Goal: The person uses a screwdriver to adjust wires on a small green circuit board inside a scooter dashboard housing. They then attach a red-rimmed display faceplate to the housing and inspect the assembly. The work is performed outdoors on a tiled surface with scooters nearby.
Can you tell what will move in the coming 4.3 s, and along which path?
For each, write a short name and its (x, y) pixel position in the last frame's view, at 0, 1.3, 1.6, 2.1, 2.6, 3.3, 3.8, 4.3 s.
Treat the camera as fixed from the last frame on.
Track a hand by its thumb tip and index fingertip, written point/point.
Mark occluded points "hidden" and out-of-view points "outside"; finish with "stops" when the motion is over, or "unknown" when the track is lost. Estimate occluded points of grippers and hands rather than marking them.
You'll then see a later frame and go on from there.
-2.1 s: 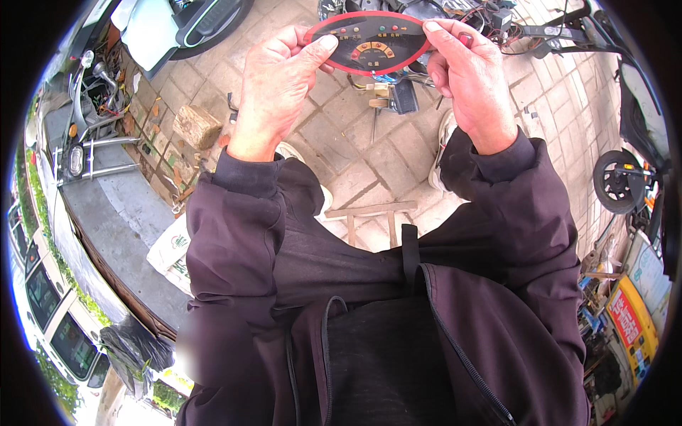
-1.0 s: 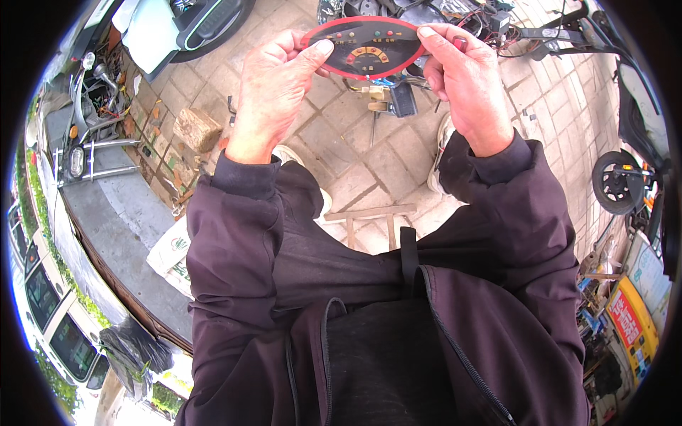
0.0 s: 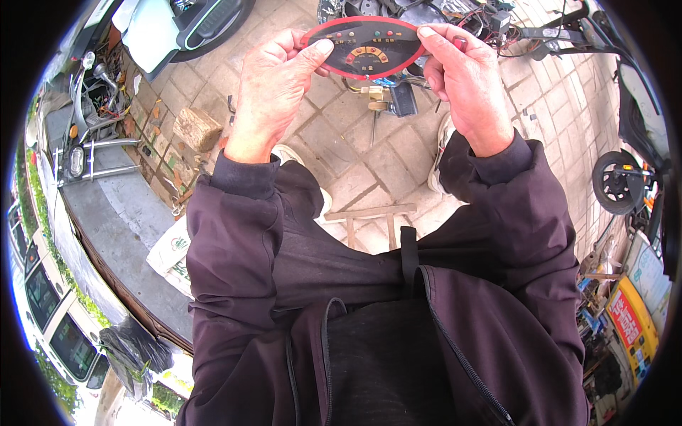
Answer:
red-rimmed oval dashboard display: (364, 48) (365, 45) (365, 47) (366, 50) (376, 58) (386, 82) (379, 66) (364, 62)
red-handled screwdriver: (459, 45) (462, 44) (459, 44) (448, 45) (457, 41) (443, 49) (471, 46) (431, 71)
left hand: (327, 42)/(327, 46) (329, 43)/(329, 48) (328, 44)/(329, 45) (333, 47)/(331, 48) (341, 55)/(340, 54) (347, 62)/(352, 62) (337, 55)/(341, 54) (367, 44)/(351, 44)
right hand: (423, 30)/(416, 38) (427, 28)/(418, 32) (426, 29)/(416, 32) (407, 31)/(405, 29) (417, 27)/(416, 43) (400, 63)/(413, 73) (429, 46)/(425, 48) (391, 70)/(387, 62)

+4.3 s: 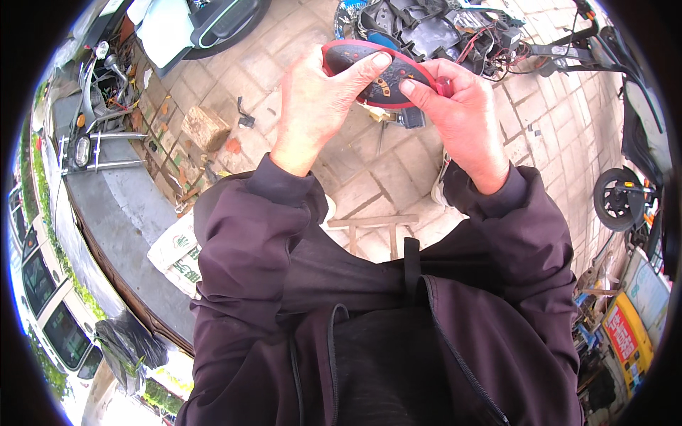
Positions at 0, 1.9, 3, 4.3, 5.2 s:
red-rimmed oval dashboard display: (379, 75) (393, 97) (394, 72) (386, 62) (385, 60)
red-handled screwdriver: (444, 87) (450, 80) (464, 61) (455, 63) (454, 62)
left hand: (384, 58)/(368, 56) (376, 73)/(365, 86) (370, 76)/(366, 73) (359, 60)/(349, 62) (357, 57)/(351, 58)
right hand: (406, 85)/(402, 77) (418, 89)/(413, 82) (426, 58)/(428, 53) (417, 55)/(423, 47) (421, 52)/(424, 47)

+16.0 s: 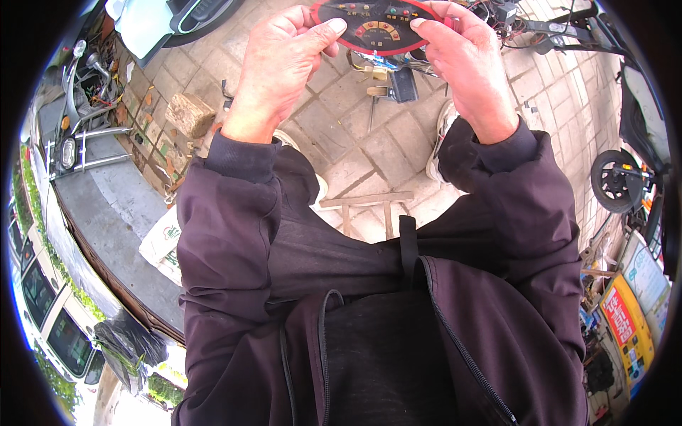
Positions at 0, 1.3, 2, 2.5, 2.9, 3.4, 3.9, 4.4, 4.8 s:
red-rimmed oval dashboard display: (376, 24) (367, 28) (366, 26) (369, 25) (367, 25) stops
red-handled screwdriver: (451, 23) (440, 31) stops
left hand: (338, 18)/(334, 27) (374, 30)/(361, 7) (380, 33)/(372, 5) (363, 31)/(358, 6) (358, 17)/(359, 4) (338, 22)/(338, 18) (337, 20)/(335, 25) (333, 15)/(319, 28) (330, 26)/(325, 40)
right hand: (416, 18)/(410, 12) (407, 23)/(403, 20) (405, 24)/(401, 21) (409, 24)/(404, 17) (407, 24)/(402, 17) (402, 25)/(396, 17) (400, 26)/(395, 16) (400, 30)/(396, 22) (404, 27)/(397, 18)

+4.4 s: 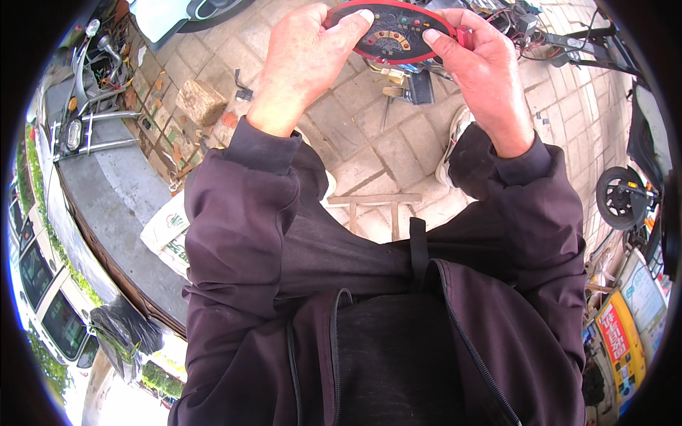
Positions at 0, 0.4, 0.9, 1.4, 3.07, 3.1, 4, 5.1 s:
red-rimmed oval dashboard display: (391, 32) (394, 30) (396, 32) (393, 36) (406, 55) (406, 55) (404, 51) (403, 45)
red-handled screwdriver: (466, 38) (469, 37) (471, 35) (469, 36) (454, 42) (455, 42) (449, 45) (460, 38)
left hand: (364, 11)/(345, 23) (359, 21)/(352, 36) (358, 12)/(349, 40) (362, 24)/(356, 39) (376, 27)/(378, 38) (375, 26)/(378, 38) (371, 24)/(374, 39) (374, 30)/(374, 34)
right hand: (429, 33)/(426, 24) (434, 31)/(426, 21) (435, 30)/(428, 20) (433, 32)/(426, 20) (408, 33)/(438, 58) (410, 32)/(438, 60) (405, 43)/(430, 50) (420, 23)/(425, 34)

